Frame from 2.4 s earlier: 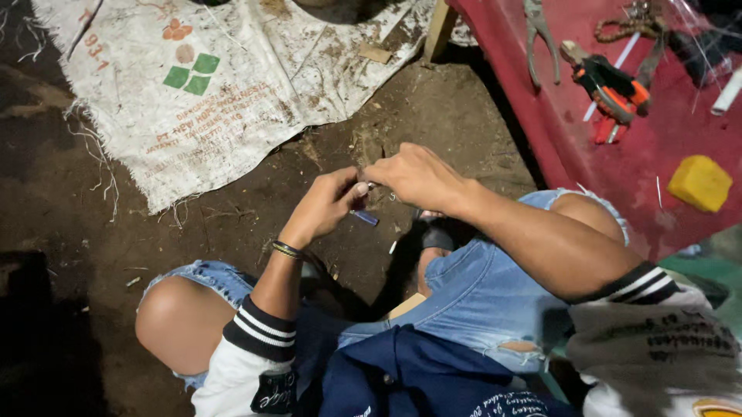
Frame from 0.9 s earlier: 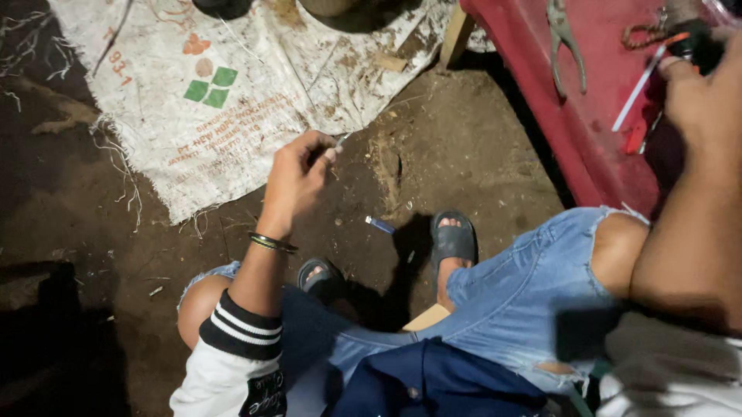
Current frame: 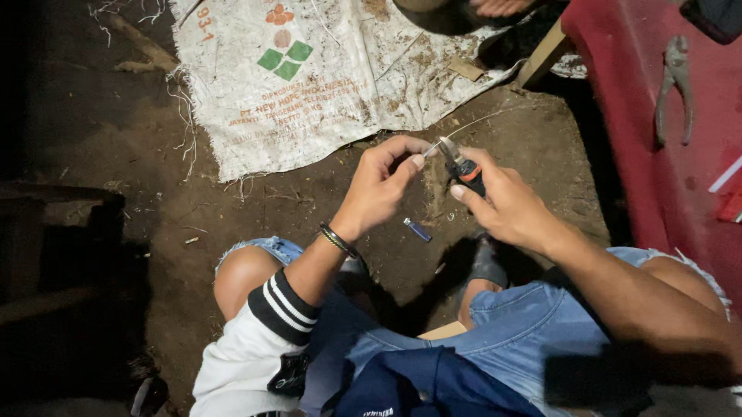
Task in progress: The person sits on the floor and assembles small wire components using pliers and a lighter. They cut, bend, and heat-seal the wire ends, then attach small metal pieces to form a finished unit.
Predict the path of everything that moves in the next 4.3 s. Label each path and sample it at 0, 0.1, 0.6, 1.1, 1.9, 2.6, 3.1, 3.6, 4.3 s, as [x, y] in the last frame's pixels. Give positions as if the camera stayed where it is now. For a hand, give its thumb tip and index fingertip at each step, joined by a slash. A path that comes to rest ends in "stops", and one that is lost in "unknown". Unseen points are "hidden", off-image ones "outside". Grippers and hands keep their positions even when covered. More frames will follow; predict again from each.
orange and black cutting pliers: [463, 168] [458, 166] [444, 169] [419, 157] [322, 150] [333, 103] [429, 94] hidden hidden
long thin silver wire: [438, 146] [434, 145] [421, 157] [392, 148] [292, 155] [292, 107] [307, 79] [302, 81] hidden
left hand: [420, 160]/[429, 154] [420, 161]/[430, 155] [408, 168]/[423, 164] [381, 165]/[394, 158] [281, 176]/[289, 119] [289, 119]/[304, 52] [292, 89]/[306, 34] [308, 131]/[343, 83] [284, 87]/[263, 30]
right hand: [456, 191]/[459, 150] [452, 191]/[455, 153] [438, 192]/[437, 157] [418, 179]/[416, 148] [329, 180]/[312, 152] [340, 133]/[338, 110] [429, 119]/[427, 88] [489, 54]/[498, 32] [386, 74]/[382, 72]

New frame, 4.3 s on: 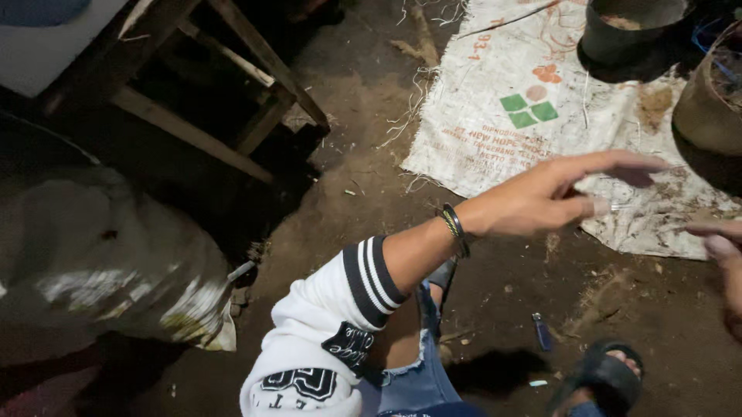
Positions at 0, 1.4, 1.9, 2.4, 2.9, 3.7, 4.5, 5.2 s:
long thin silver wire: hidden [475, 155] [595, 205] [616, 219] hidden hidden [621, 243] [607, 238]
left hand: [610, 204]/[658, 162] [418, 93]/[433, 93] [598, 198]/[612, 183] [616, 210]/[635, 195] [536, 113]/[546, 99] [603, 175]/[607, 160] [622, 240]/[623, 235] [594, 248]/[598, 227]
right hand: [684, 236]/[676, 228] [532, 216]/[528, 220] [618, 219]/[610, 221] [627, 237]/[621, 228] outside outside [642, 259]/[631, 255] [638, 266]/[633, 254]

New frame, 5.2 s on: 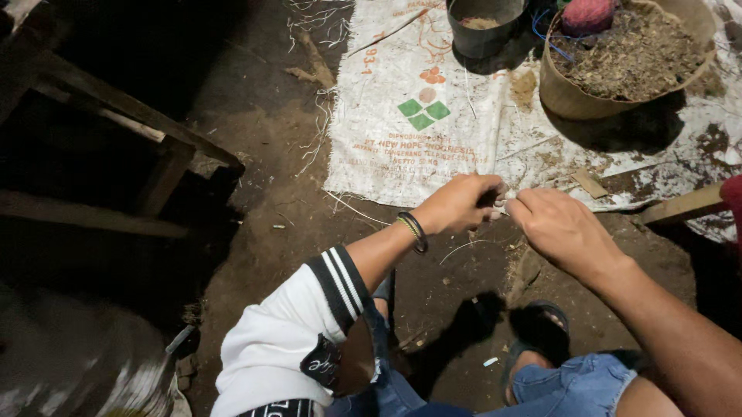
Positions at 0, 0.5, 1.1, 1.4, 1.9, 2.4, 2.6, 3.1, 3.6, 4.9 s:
long thin silver wire: [501, 203] [509, 178] [505, 179] [498, 178] [512, 168] [539, 189] [552, 178] [556, 179] [553, 181] [549, 185]
left hand: [495, 214]/[493, 195] [464, 184]/[443, 182] [480, 187]/[493, 171] [480, 186]/[480, 177] [510, 160]/[508, 167] [531, 182]/[534, 182] [548, 168]/[549, 171] [555, 160]/[557, 164] [557, 164]/[561, 171] [545, 181]/[532, 187]
right hand: [528, 221]/[521, 211] [587, 190]/[586, 183] [530, 193]/[531, 194] [518, 198]/[518, 195] [521, 187]/[526, 180] [557, 200]/[543, 202] [594, 188]/[574, 187] [608, 166]/[580, 173] [600, 165]/[570, 177] [564, 186]/[571, 177]

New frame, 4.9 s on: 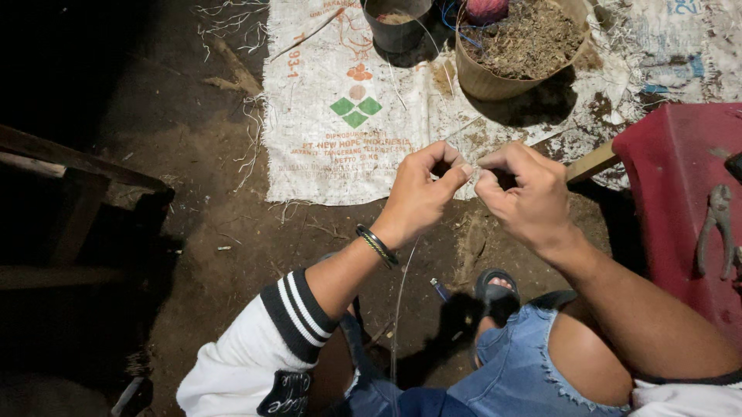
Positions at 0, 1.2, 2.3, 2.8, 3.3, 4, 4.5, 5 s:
long thin silver wire: [472, 173] [468, 167] [447, 163] [466, 167] [470, 164] [464, 167] [471, 172] [460, 167]
left hand: [468, 169]/[458, 176] [463, 166]/[463, 166] [453, 153]/[451, 158] [462, 165]/[461, 170] [463, 165]/[457, 165] [459, 165]/[455, 172] [468, 172]/[465, 177] [451, 166]/[445, 165]
right hand: [484, 172]/[489, 163] [477, 156]/[480, 168] [474, 165]/[481, 146] [474, 163]/[480, 161] [479, 160]/[477, 171] [473, 170]/[478, 155] [480, 169]/[483, 170] [472, 161]/[469, 168]

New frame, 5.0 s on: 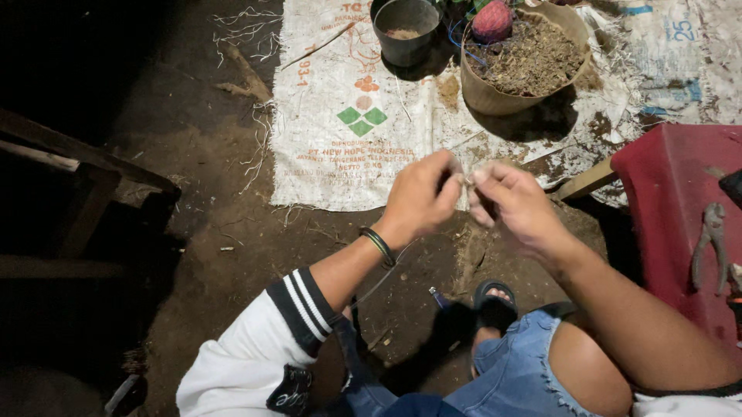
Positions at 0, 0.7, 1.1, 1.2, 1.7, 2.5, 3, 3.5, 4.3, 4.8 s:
left hand: [457, 177]/[452, 176] [465, 182]/[464, 190] [468, 183]/[464, 188] [466, 184]/[460, 187] [458, 176]/[453, 182] [466, 183]/[465, 192] [455, 185]/[453, 188] [451, 184]/[464, 190] [469, 197]/[465, 172] [464, 190]/[471, 179]
right hand: [478, 173]/[474, 179] [479, 189]/[481, 179] [482, 183]/[483, 186] [482, 181]/[479, 189] [480, 188]/[481, 174] [478, 187]/[482, 184] [478, 179]/[469, 185] [496, 181]/[493, 170] [489, 179]/[492, 188] [495, 172]/[489, 179]

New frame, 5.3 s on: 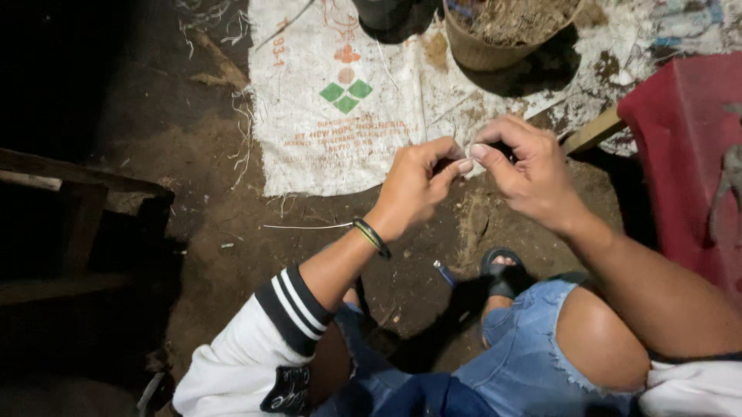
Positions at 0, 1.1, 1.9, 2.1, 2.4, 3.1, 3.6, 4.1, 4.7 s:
long thin silver wire: [467, 156] [311, 105] [312, 110] [288, 98] [303, 106] [350, 135] [391, 149] [557, 138] [611, 153]
left hand: [469, 162]/[461, 164] [326, 110]/[319, 105] [315, 111]/[308, 115] [291, 98]/[285, 106] [305, 100]/[296, 106] [345, 142]/[330, 141] [390, 148]/[386, 149] [551, 140]/[545, 136] [610, 170]/[609, 161]
right hand: [477, 149]/[478, 146] [430, 225]/[430, 218] [392, 200]/[381, 194] [398, 234]/[387, 226] [437, 247]/[429, 233] [491, 269]/[483, 259] [503, 278]/[510, 256] outside outside

